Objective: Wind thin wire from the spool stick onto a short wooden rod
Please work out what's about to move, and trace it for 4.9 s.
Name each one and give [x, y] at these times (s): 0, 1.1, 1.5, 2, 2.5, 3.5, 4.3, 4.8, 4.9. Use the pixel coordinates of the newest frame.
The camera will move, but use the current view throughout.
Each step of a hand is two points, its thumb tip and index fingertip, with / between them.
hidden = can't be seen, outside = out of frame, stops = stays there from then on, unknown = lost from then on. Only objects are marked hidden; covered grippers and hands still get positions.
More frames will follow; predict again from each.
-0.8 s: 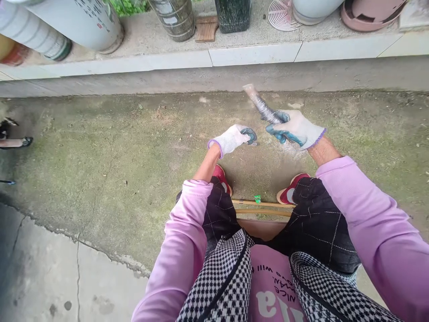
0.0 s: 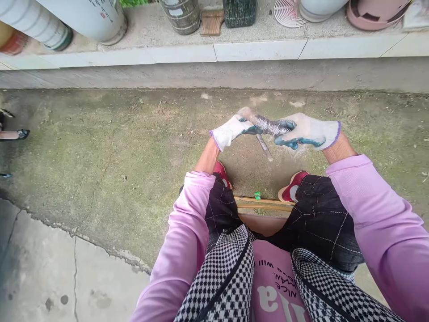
wooden rod thickly wound with silver wire: [269, 126] [271, 138] [270, 114] [290, 87] [285, 97] [272, 112] [269, 139] [275, 105] [278, 102]
slim spool stick with little wire: [265, 148] [252, 153] [256, 150] [255, 152] [256, 154] [255, 152] [255, 151] [254, 154] [256, 154]
left hand: [261, 124]/[255, 127] [250, 127]/[254, 130] [262, 132]/[264, 137] [257, 137]/[260, 141] [263, 146]/[269, 148] [260, 138]/[263, 143] [250, 128]/[253, 132] [258, 134]/[264, 139] [260, 137]/[265, 142]
right hand: [269, 147]/[271, 139] [281, 147]/[282, 142] [267, 136]/[268, 128] [275, 113]/[277, 101] [280, 114]/[287, 110] [269, 131]/[271, 123] [280, 147]/[281, 143] [270, 126]/[272, 117] [273, 123]/[276, 114]

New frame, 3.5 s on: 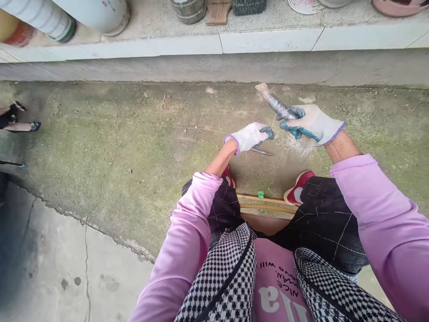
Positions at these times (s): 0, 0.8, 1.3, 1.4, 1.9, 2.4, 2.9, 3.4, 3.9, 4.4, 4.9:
wooden rod thickly wound with silver wire: [280, 109] [276, 137] [285, 102] [287, 99] [275, 137] [275, 131] [282, 116] [300, 105] [304, 89] stops
slim spool stick with little wire: [261, 151] [261, 150] [259, 153] [262, 153] [260, 150] [261, 150] [262, 154] [265, 161] [262, 152] stops
left hand: [266, 136]/[270, 142] [256, 126]/[259, 130] [265, 132]/[270, 137] [266, 136]/[271, 141] [255, 130]/[256, 135] [260, 127]/[261, 130] [273, 131]/[270, 138] [274, 136]/[273, 139] [271, 118]/[270, 116] [273, 125]/[279, 121] [271, 120]/[276, 120]
right hand: [276, 130]/[279, 121] [287, 146]/[289, 143] [278, 124]/[280, 115] [281, 121]/[284, 112] [288, 146]/[289, 143] [276, 150]/[279, 141] [273, 137]/[282, 127] [286, 126]/[291, 113] [290, 102]/[293, 98] [289, 104]/[299, 99] [293, 90]/[297, 98]

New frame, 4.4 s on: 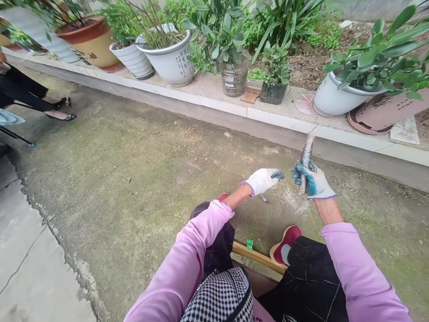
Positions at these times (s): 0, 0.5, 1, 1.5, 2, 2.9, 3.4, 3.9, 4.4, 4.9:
wooden rod thickly wound with silver wire: [306, 161] [305, 160] [284, 179] [279, 188] [279, 186] [279, 179] [288, 164] [298, 158] [295, 160] [302, 162]
left hand: [276, 179]/[281, 176] [274, 174]/[279, 175] [270, 174]/[275, 177] [268, 173]/[272, 175] [271, 178]/[272, 178] [271, 176]/[274, 176] [270, 180]/[279, 183] [268, 183]/[274, 188] [267, 184]/[269, 188] [272, 188]/[274, 193]
right hand: [291, 167]/[299, 165] [294, 158]/[297, 164] [288, 188]/[289, 185] [283, 201]/[280, 195] [280, 198]/[280, 194] [273, 189]/[280, 188] [277, 175]/[284, 172] [281, 166]/[291, 166] [280, 169]/[290, 168] [296, 174]/[302, 172]

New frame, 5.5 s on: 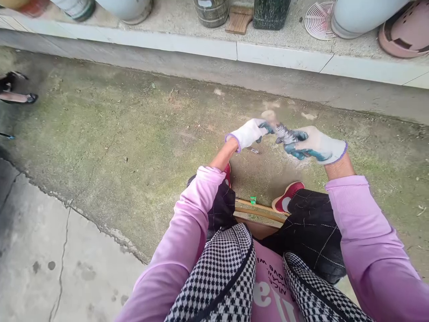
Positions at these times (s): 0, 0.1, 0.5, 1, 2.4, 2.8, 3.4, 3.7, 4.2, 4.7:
wooden rod thickly wound with silver wire: [284, 135] [291, 124] [311, 106] [275, 149] [292, 127] [274, 153] [294, 111] [279, 143] [288, 122] [297, 107]
slim spool stick with little wire: [253, 150] [256, 151] [261, 154] [250, 149] [256, 152] [245, 138] [257, 153] [252, 151] [250, 141] [244, 142]
left hand: [268, 132]/[271, 136] [273, 136]/[275, 141] [274, 139]/[277, 144] [263, 127]/[268, 129] [273, 141]/[279, 141] [263, 126]/[266, 125] [267, 137]/[275, 139] [263, 137]/[265, 138] [269, 126]/[269, 128] [265, 108]/[265, 112]
right hand: [280, 152]/[282, 146] [284, 143]/[286, 136] [299, 122]/[306, 116] [279, 164]/[284, 155] [294, 138]/[298, 138] [275, 165]/[280, 160] [281, 127]/[291, 124] [287, 153]/[292, 150] [280, 143]/[282, 137] [283, 132]/[289, 124]

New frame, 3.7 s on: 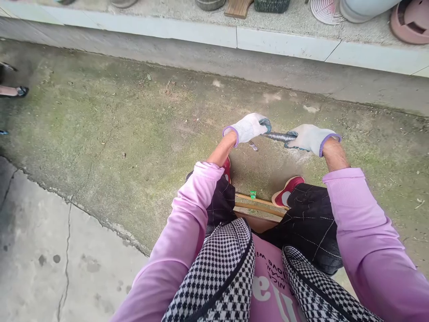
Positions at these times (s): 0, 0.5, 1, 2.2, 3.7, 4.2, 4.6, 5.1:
wooden rod thickly wound with silver wire: [280, 137] [292, 114] [300, 98] [268, 133] [219, 199] [233, 210] [238, 224] [242, 238]
slim spool stick with little wire: [252, 145] [249, 135] [244, 135] stops
left hand: [263, 130]/[266, 132] [270, 119]/[270, 121] [266, 100]/[266, 104] [244, 94]/[255, 86] [226, 180]/[222, 179] [212, 262]/[215, 247] [251, 176]/[246, 180] [248, 188]/[246, 191]
right hand: [288, 147]/[293, 144] [281, 137]/[283, 131] [285, 125]/[291, 117] [263, 152]/[260, 145] [229, 213]/[236, 207] [230, 220]/[236, 210] unknown

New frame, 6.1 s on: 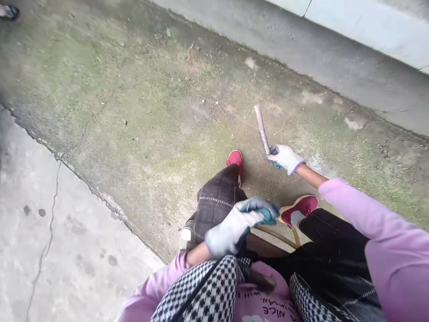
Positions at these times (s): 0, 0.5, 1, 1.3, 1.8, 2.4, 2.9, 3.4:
slim spool stick with little wire: [263, 135] [316, 223] [313, 225] [325, 245] [329, 255] [320, 232] [330, 226] [332, 220]
left hand: [287, 219]/[272, 222] [304, 255]/[301, 248] [296, 240]/[303, 240] [296, 247]/[299, 244] [297, 252]/[300, 250] [312, 244]/[319, 248] [310, 240]/[320, 247] [312, 241]/[318, 237]
right hand: [263, 159]/[267, 158] [281, 253]/[289, 246] [369, 255]/[365, 239] [371, 250]/[359, 232] [369, 251]/[369, 247] [389, 302]/[388, 297] [361, 277]/[362, 276] [393, 250]/[393, 249]

